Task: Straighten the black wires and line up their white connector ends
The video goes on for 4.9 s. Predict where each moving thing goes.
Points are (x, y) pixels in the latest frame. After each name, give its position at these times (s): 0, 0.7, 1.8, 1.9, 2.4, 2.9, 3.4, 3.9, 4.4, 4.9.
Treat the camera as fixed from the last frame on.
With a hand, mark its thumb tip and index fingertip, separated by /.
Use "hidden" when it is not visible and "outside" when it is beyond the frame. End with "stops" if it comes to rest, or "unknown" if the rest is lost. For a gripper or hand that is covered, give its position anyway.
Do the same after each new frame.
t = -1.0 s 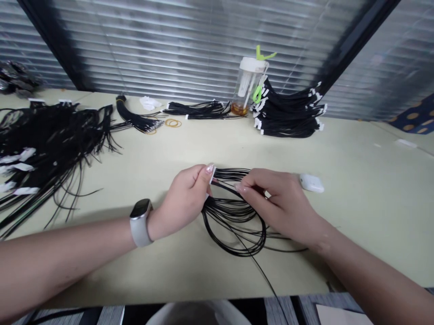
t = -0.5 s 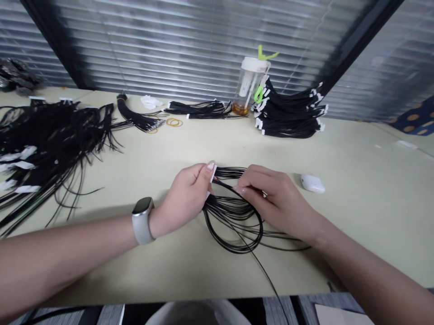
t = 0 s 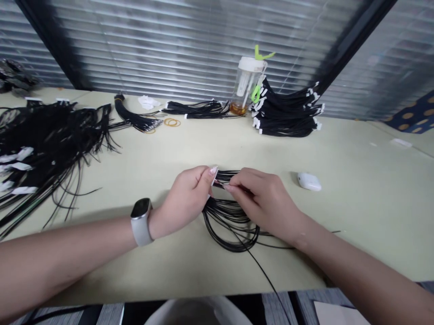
black wire harness with white connectors: (231, 209) (231, 203) (233, 189) (235, 189) (235, 202) (234, 207) (233, 208) (233, 208) (231, 211) (234, 207)
left hand: (217, 169)/(212, 193) (212, 161)/(206, 187) (207, 155)/(204, 182) (206, 154)/(203, 180) (213, 161)/(208, 188) (214, 163)/(209, 191) (215, 164)/(210, 191) (218, 164)/(212, 192) stops
right hand: (233, 188)/(232, 195) (245, 188)/(249, 181) (231, 210)/(234, 222) (249, 197)/(249, 205) (260, 172)/(258, 148) (247, 182)/(242, 187) (245, 186)/(240, 191) (246, 186)/(243, 193) (240, 191)/(236, 195) (246, 185)/(243, 191)

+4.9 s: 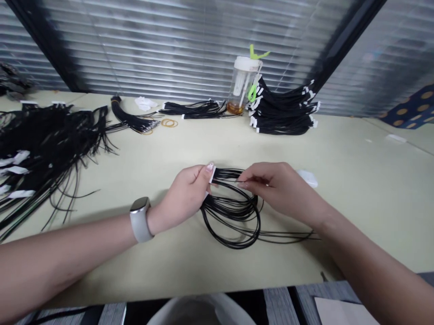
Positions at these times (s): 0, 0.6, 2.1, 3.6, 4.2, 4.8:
right hand: (242, 183)/(239, 189) (229, 212)/(246, 228) (318, 134)/(312, 113) (244, 180)/(250, 194) (244, 179)/(249, 192) (237, 182)/(241, 194)

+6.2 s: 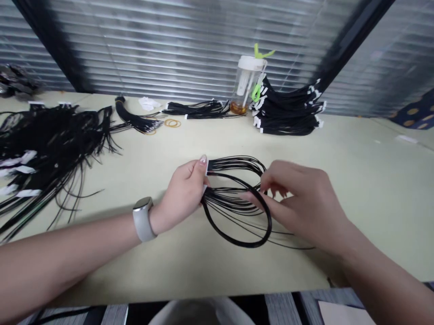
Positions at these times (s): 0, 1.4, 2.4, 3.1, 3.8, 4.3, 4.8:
black wire harness with white connectors: (235, 198) (223, 171) (233, 211) (232, 213) (232, 200) (212, 165) (230, 196)
left hand: (207, 158)/(205, 184) (192, 149)/(194, 165) (212, 164)/(211, 193) (214, 168)/(211, 195) (209, 161)/(206, 188) (182, 140)/(188, 158) (207, 161)/(204, 187)
right hand: (249, 193)/(267, 195) (248, 180)/(244, 196) (247, 189)/(248, 200) (251, 198)/(247, 205) (251, 179)/(251, 181) (260, 182)/(254, 185) (267, 167)/(260, 155)

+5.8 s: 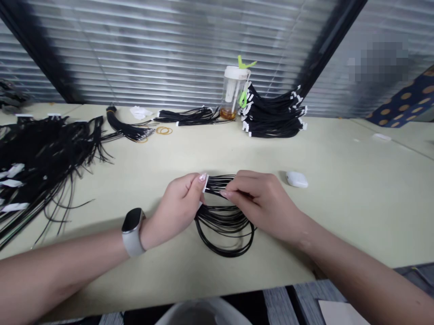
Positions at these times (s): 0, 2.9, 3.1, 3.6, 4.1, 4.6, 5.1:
black wire harness with white connectors: (224, 216) (276, 93) hidden hidden hidden hidden hidden
black wire harness with white connectors: hidden hidden hidden (77, 130) outside (182, 109) (199, 168)
left hand: (206, 175)/(203, 200) (147, 210)/(185, 193) (134, 153)/(146, 145) (74, 98)/(81, 99) outside outside/(126, 20) (162, 154)/(161, 155)
right hand: (229, 193)/(229, 202) (270, 101)/(290, 81) (271, 128)/(276, 103) (259, 151)/(255, 136) (220, 156)/(212, 142) (191, 139)/(188, 153) (243, 164)/(227, 158)

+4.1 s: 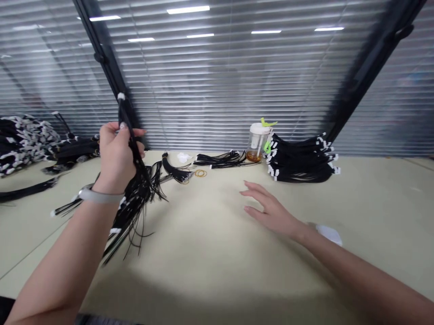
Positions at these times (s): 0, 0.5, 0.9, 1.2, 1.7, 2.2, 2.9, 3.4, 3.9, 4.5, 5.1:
black wire harness with white connectors: (136, 152) (220, 175) (230, 216) (235, 218) (238, 213) (246, 216) (239, 238) (230, 244) (233, 261) (232, 259) (237, 262)
left hand: (129, 129)/(126, 130) (194, 152)/(202, 150) (205, 204)/(203, 203) (204, 208)/(203, 211) (202, 207)/(203, 212) (204, 215)/(208, 214) (213, 227)/(214, 213) (213, 214)/(209, 226) (219, 224)/(213, 237) (208, 220)/(213, 230) (211, 228)/(216, 237)
right hand: (247, 209)/(241, 195) (226, 199)/(223, 205) (268, 215)/(253, 207) (272, 219)/(267, 208) (293, 212)/(284, 206) unknown

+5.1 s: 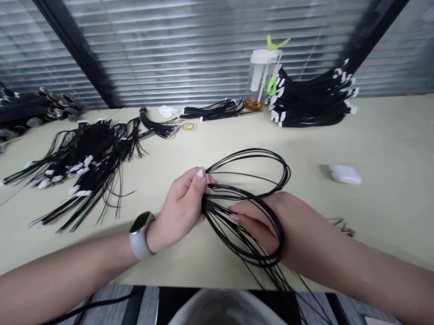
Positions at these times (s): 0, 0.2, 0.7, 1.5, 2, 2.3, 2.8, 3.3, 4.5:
black wire harness with white connectors: (241, 209) (240, 210) (239, 210) (236, 220) (238, 228) (238, 230) (240, 241) (237, 219) (246, 217)
left hand: (203, 172)/(212, 186) (205, 172)/(213, 186) (205, 170)/(210, 184) (207, 170)/(213, 189) (211, 172)/(213, 196) (212, 174)/(213, 196) (221, 182)/(219, 205) (214, 170)/(215, 188) (220, 175)/(219, 193)
right hand: (238, 216)/(247, 233) (246, 214)/(249, 225) (256, 206)/(256, 218) (255, 173)/(244, 170) (244, 184)/(239, 191) (243, 192)/(236, 196) (233, 195)/(231, 200) (237, 213)/(262, 230) (302, 147)/(297, 148)

